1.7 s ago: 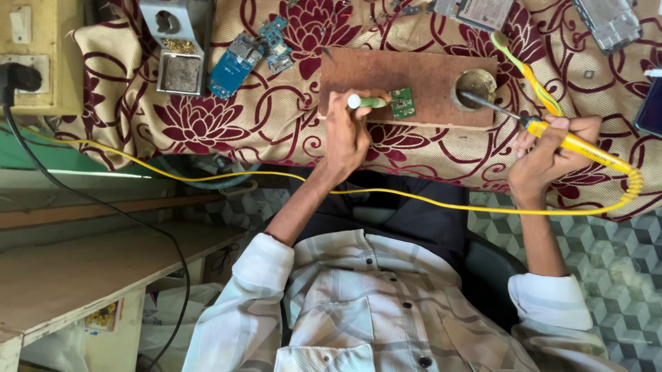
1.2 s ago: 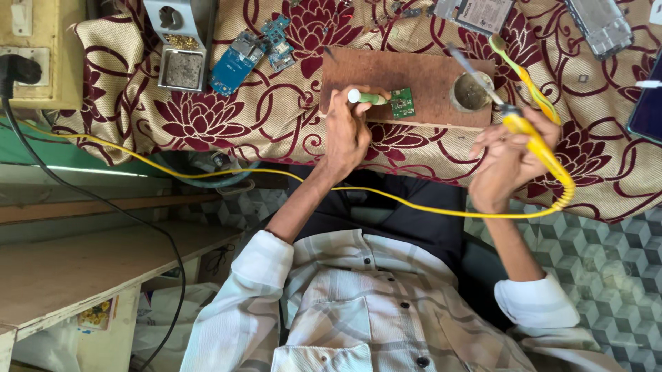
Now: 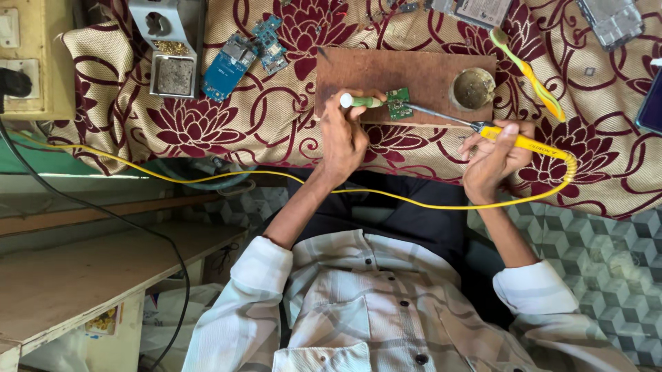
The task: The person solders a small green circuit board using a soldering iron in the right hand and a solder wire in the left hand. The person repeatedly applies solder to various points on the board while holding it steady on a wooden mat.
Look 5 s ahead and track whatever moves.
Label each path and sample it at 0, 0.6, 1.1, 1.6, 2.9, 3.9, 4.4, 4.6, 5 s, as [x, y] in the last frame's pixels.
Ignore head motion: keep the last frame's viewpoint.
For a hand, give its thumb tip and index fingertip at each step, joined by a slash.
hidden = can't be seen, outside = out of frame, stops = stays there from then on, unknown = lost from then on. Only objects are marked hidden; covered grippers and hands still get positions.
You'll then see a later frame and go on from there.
yellow soldering iron: [490, 132] [490, 132] [488, 129] [485, 98] [471, 98] [465, 125] [472, 102] [467, 102] [474, 107]
green screwdriver with white cap: [363, 101] [365, 102] [366, 101] [366, 98] [370, 94] [370, 82] [381, 84] [379, 77] [389, 85]
left hand: [354, 107]/[356, 93] [356, 106]/[358, 94] [354, 111]/[359, 92] [351, 106]/[356, 93] [365, 95]/[363, 83] [361, 95]/[364, 71] [381, 91]/[376, 78] [382, 89]/[382, 75] [392, 93]/[398, 59]
right hand: [513, 128]/[500, 125] [510, 125]/[500, 129] [506, 119]/[503, 131] [492, 83]/[499, 107] [452, 84]/[466, 113] [464, 109]/[470, 131] [470, 89]/[480, 113] [466, 86]/[479, 111] [461, 92]/[476, 113]

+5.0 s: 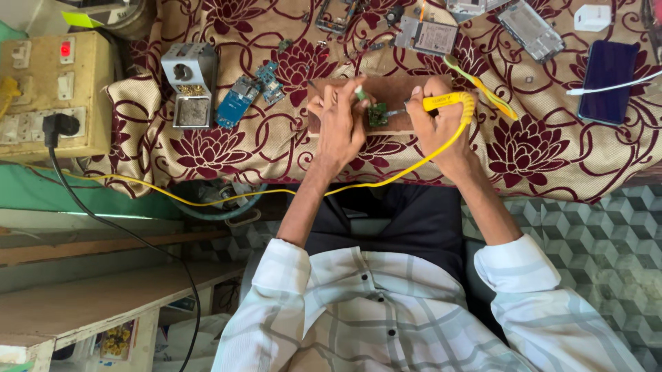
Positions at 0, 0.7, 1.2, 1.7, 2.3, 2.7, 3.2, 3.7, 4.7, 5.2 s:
yellow soldering iron: [426, 103] [493, 116] [496, 123] [516, 114] [509, 113] [509, 111] [485, 131] [500, 132] [499, 124] [462, 128]
green screwdriver with white cap: [362, 97] [354, 103] [337, 103] [342, 106] [348, 110] [343, 106] [332, 112] [368, 104] [367, 97] [337, 101]
small green circuit board: [376, 115] [376, 115] [376, 115] [376, 115] [376, 115] [376, 115] [376, 115] [390, 115] [378, 110] [370, 115]
left hand: [365, 104]/[365, 76] [352, 115]/[349, 86] [339, 105]/[321, 83] [348, 111]/[327, 87] [356, 116]/[339, 90] [351, 110]/[334, 86] [336, 113]/[315, 96] [374, 112]/[356, 86] [369, 105]/[358, 76] [347, 106]/[325, 82]
right hand: [415, 93]/[429, 108] [510, 102]/[507, 120] [507, 109]/[507, 124] [534, 116]/[525, 118] [525, 96]/[520, 115] [526, 101]/[526, 116] [499, 122]/[501, 125] [520, 129]/[520, 130] [512, 134]/[515, 121] [482, 126]/[472, 123]

